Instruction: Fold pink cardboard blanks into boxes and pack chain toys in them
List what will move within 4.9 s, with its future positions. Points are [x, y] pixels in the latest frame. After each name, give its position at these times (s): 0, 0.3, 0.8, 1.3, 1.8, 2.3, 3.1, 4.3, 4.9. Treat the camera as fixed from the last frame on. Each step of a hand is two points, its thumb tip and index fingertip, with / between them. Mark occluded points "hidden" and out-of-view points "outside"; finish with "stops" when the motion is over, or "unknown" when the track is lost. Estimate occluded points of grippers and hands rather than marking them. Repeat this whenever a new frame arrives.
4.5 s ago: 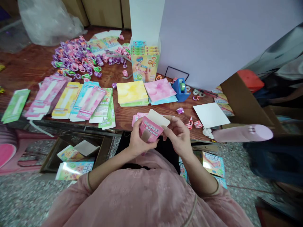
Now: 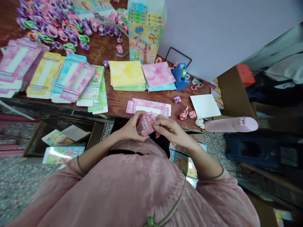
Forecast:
pink cardboard window box: [146, 125] [144, 122] [148, 120] [148, 120] [148, 123] [146, 126] [148, 128] [139, 117] [136, 114]
left hand: [146, 136]/[146, 115] [147, 133]/[144, 112] [151, 130]/[144, 112] [150, 130]/[143, 113] [150, 132]/[145, 116] [151, 134]/[148, 121] [149, 135]/[148, 125] [145, 120]/[135, 107] [142, 115]/[129, 101]
right hand: [153, 127]/[153, 132] [154, 127]/[150, 126] [155, 127]/[152, 123] [155, 122]/[155, 112] [156, 124]/[154, 121] [155, 126]/[153, 127] [148, 128]/[153, 124] [186, 80]/[186, 85] [170, 87]/[169, 90]

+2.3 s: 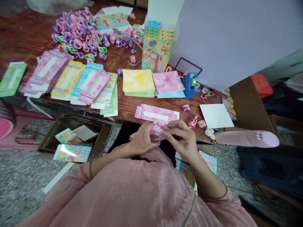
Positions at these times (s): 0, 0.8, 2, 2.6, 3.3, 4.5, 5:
pink cardboard window box: [155, 132] [156, 134] [146, 123] [145, 120] [145, 118] [150, 119] [150, 119]
left hand: [158, 140]/[156, 127] [156, 141]/[156, 131] [153, 126]/[145, 112] [151, 120]/[140, 106] [150, 122]/[142, 109] [157, 125]/[152, 106] [157, 127]/[153, 106]
right hand: [164, 133]/[162, 134] [158, 134]/[162, 131] [196, 89]/[196, 93] [181, 95]/[180, 98] [155, 114]/[157, 120] [193, 85]/[195, 90] [193, 91]/[195, 95]

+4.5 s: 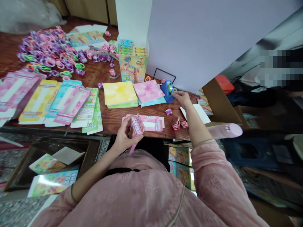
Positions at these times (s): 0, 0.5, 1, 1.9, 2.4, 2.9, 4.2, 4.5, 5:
pink cardboard window box: [136, 129] [136, 130] [145, 142] [149, 151] [146, 153] [86, 84] [89, 105] stops
pink cardboard window box: [147, 124] [147, 124] [147, 124] [147, 124] [147, 124] [147, 124] [147, 124] [147, 122] [150, 137]
left hand: [142, 135]/[135, 117] [141, 138]/[136, 118] [139, 160]/[149, 131] [140, 173]/[150, 143] [133, 178]/[148, 119] [99, 87]/[82, 76] [143, 131]/[146, 114] [144, 126]/[144, 113] [161, 132]/[157, 141]
right hand: [170, 92]/[173, 95] [172, 97]/[174, 100] [161, 114]/[163, 116] [153, 145]/[158, 144] [143, 147]/[137, 136] [150, 121]/[151, 119] [154, 123]/[156, 112] [158, 119]/[162, 110] [164, 124]/[168, 112]

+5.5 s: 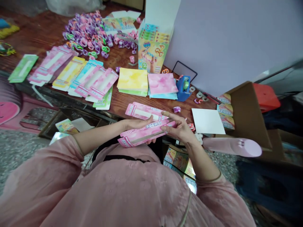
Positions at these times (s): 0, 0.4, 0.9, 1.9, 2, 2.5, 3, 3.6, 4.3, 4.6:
pink cardboard window box: [146, 132] [147, 136] [154, 133] [143, 134] [142, 133] [139, 128] [142, 115] [140, 120] [139, 124] [139, 125]
left hand: [155, 115]/[156, 140] [158, 120]/[157, 146] [159, 138]/[160, 128] [140, 138]/[139, 129] [140, 138]/[138, 132] [144, 141]/[145, 118] [143, 128]/[138, 108] [142, 129]/[138, 111] [143, 130]/[139, 115] [143, 133]/[138, 116]
right hand: [161, 128]/[158, 114] [162, 132]/[161, 114] [168, 132]/[168, 116] [152, 131]/[153, 119] [151, 130]/[153, 119] [142, 120]/[145, 107] [152, 119]/[158, 110] [154, 119]/[154, 119] [152, 122]/[155, 127] [150, 129]/[153, 131]

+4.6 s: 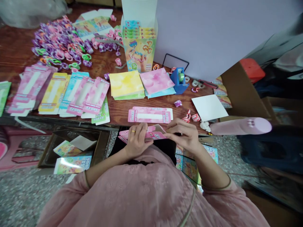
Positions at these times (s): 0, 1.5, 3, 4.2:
pink cardboard window box: [151, 133] [147, 126] [146, 127] [142, 124]
left hand: [153, 138]/[147, 124] [153, 136]/[146, 114] [154, 129]/[148, 121] [148, 126]/[138, 114]
right hand: [163, 135]/[167, 136] [151, 118]/[150, 117] [155, 126]/[152, 126] [184, 79]/[190, 82]

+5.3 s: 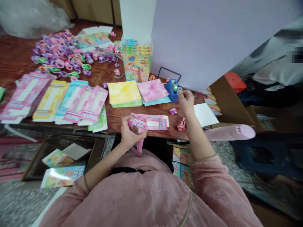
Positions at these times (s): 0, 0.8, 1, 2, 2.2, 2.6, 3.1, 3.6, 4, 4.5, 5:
pink cardboard window box: [138, 129] [137, 129] [137, 130] [141, 130] [142, 130] [143, 134] [142, 140] [152, 146] [153, 150] [147, 175] [120, 129]
left hand: [144, 129]/[132, 119] [146, 132]/[132, 120] [148, 133]/[133, 119] [147, 135]/[141, 118] [147, 134]/[143, 118] [141, 140]/[148, 119] [138, 151]/[151, 129] [143, 167]/[155, 140] [144, 172]/[154, 144] [133, 204]/[158, 139] [126, 126]/[121, 107]

